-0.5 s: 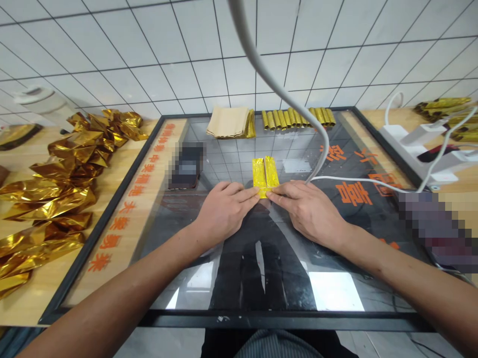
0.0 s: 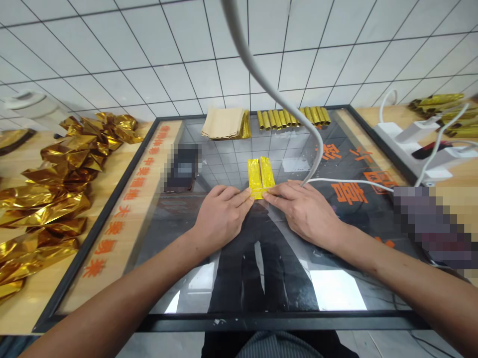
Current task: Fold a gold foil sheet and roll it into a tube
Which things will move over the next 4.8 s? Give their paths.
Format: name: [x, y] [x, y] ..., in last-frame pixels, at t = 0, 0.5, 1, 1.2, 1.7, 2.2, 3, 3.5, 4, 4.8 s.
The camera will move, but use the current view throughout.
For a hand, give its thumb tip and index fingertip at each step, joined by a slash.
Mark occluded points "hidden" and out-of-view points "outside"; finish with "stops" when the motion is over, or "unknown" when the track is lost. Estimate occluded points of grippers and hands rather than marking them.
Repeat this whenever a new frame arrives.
left hand: [247, 206]/[254, 201] [246, 206]/[253, 202] [260, 213]/[269, 209] [260, 213]/[270, 209] [264, 216]/[270, 209] [265, 218]/[268, 211] [266, 218]/[270, 210] [267, 219]/[272, 207] [265, 218]/[271, 208] [263, 218]/[270, 208]
right hand: [281, 202]/[265, 198] [282, 203]/[266, 199] [283, 204]/[266, 200] [288, 204]/[269, 200] [288, 206]/[275, 205] [292, 203]/[284, 206] [286, 206]/[281, 209] [282, 211]/[279, 214] [286, 209]/[278, 213] [287, 208]/[268, 196]

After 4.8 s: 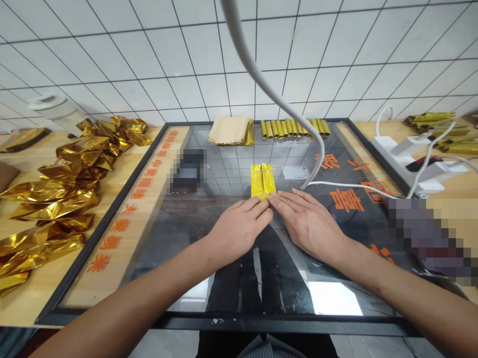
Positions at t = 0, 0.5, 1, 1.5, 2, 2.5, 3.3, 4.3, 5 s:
left hand: [263, 222]/[271, 212] [259, 219]/[265, 207] [253, 214]/[255, 209] [259, 210]/[258, 207] [258, 204]/[259, 204] [248, 204]/[250, 206] [259, 208]/[268, 204] [261, 215]/[271, 206] [241, 202]/[257, 200]
right hand: [287, 212]/[268, 201] [276, 213]/[267, 201] [277, 212]/[268, 200] [273, 202]/[273, 203] [278, 199]/[268, 193] [280, 203]/[278, 204] [284, 200]/[280, 204] [280, 203]/[266, 195] [277, 206]/[266, 200]

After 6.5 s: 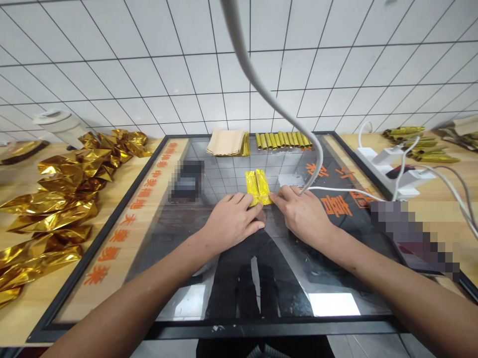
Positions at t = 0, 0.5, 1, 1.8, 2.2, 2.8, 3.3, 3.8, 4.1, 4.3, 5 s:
folded gold foil sheet: [258, 187] [259, 187] [258, 187] [258, 187] [259, 186] [258, 187] [258, 187] [258, 188] [258, 188] [254, 188] [267, 193]
left hand: [265, 225]/[259, 208] [265, 224]/[259, 210] [264, 223]/[263, 208] [263, 223]/[262, 211] [263, 223]/[263, 210] [241, 217]/[253, 208] [242, 208]/[248, 202] [255, 220]/[258, 216] [256, 211]/[260, 208] [255, 209]/[259, 205] [251, 207]/[256, 207]
right hand: [283, 204]/[272, 198] [277, 206]/[266, 198] [285, 201]/[272, 196] [270, 192]/[276, 192] [267, 193]/[276, 192] [266, 197]/[277, 194] [266, 196]/[277, 194] [268, 194]/[277, 193] [277, 191]/[277, 193] [282, 194]/[274, 195] [284, 186]/[279, 181]

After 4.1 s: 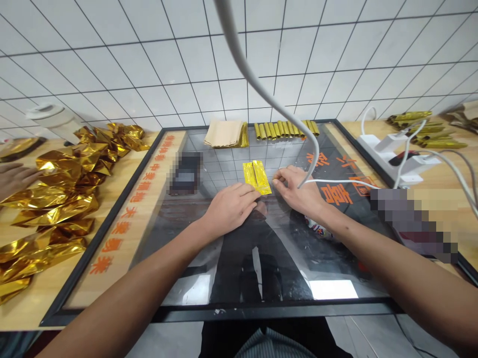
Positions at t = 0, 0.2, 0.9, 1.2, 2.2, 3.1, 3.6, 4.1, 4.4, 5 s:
folded gold foil sheet: [257, 178] [253, 178] [266, 183] [265, 191] [263, 193] [258, 195] [256, 194] [257, 194] [257, 194] [255, 188]
left hand: [254, 201]/[259, 198] [254, 199]/[258, 195] [250, 197]/[255, 197] [242, 193]/[253, 193] [239, 192]/[255, 186] [238, 190]/[251, 184] stops
right hand: [276, 181]/[276, 184] [281, 184]/[274, 185] [284, 176]/[278, 171] [280, 180]/[274, 176] [275, 189]/[256, 184] [264, 185]/[258, 180] [262, 189]/[253, 178] [261, 191]/[252, 182] [262, 191]/[254, 183] [273, 190]/[261, 185]

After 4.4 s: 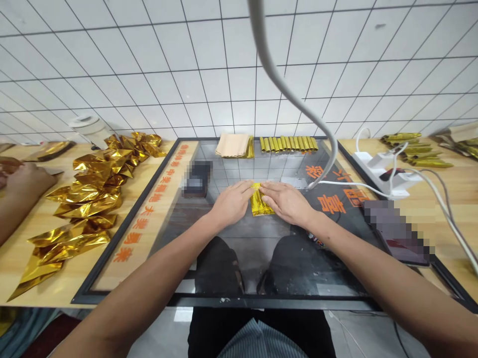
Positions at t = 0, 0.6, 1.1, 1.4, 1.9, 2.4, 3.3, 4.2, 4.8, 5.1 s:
folded gold foil sheet: [261, 200] [259, 194] [258, 195] [258, 193] [257, 192] [256, 189] stops
left hand: [246, 196]/[256, 190] [244, 194]/[255, 189] [248, 202]/[260, 201] [248, 203]/[262, 202] [249, 208]/[261, 204] [258, 204]/[259, 206] [254, 197]/[253, 204] [253, 196]/[248, 204] stops
right hand: [265, 197]/[258, 190] [275, 196]/[265, 191] [277, 206]/[266, 202] [275, 205]/[263, 202] [272, 203]/[264, 203] [270, 197]/[269, 202] [267, 194]/[271, 200] stops

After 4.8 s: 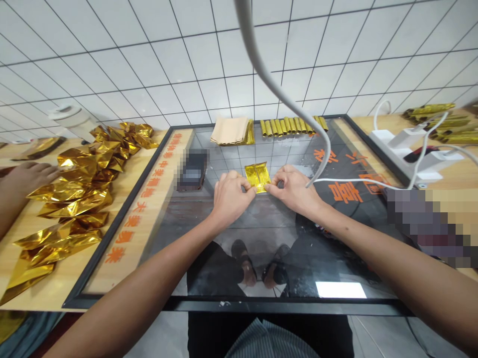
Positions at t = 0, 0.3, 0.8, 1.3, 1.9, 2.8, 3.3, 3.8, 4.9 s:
left hand: [253, 188]/[249, 196] [252, 190]/[248, 196] [250, 190]/[248, 190] [250, 190]/[259, 190] [255, 197]/[268, 192] [259, 196]/[270, 192] [259, 197]/[271, 191] [247, 196]/[260, 197] [240, 196]/[251, 200]
right hand: [268, 185]/[275, 190] [268, 185]/[275, 190] [268, 185]/[275, 187] [271, 184]/[275, 184] [276, 184]/[275, 183] [282, 183]/[267, 185] [283, 189]/[271, 188] [284, 191]/[273, 192] [282, 196]/[275, 196]

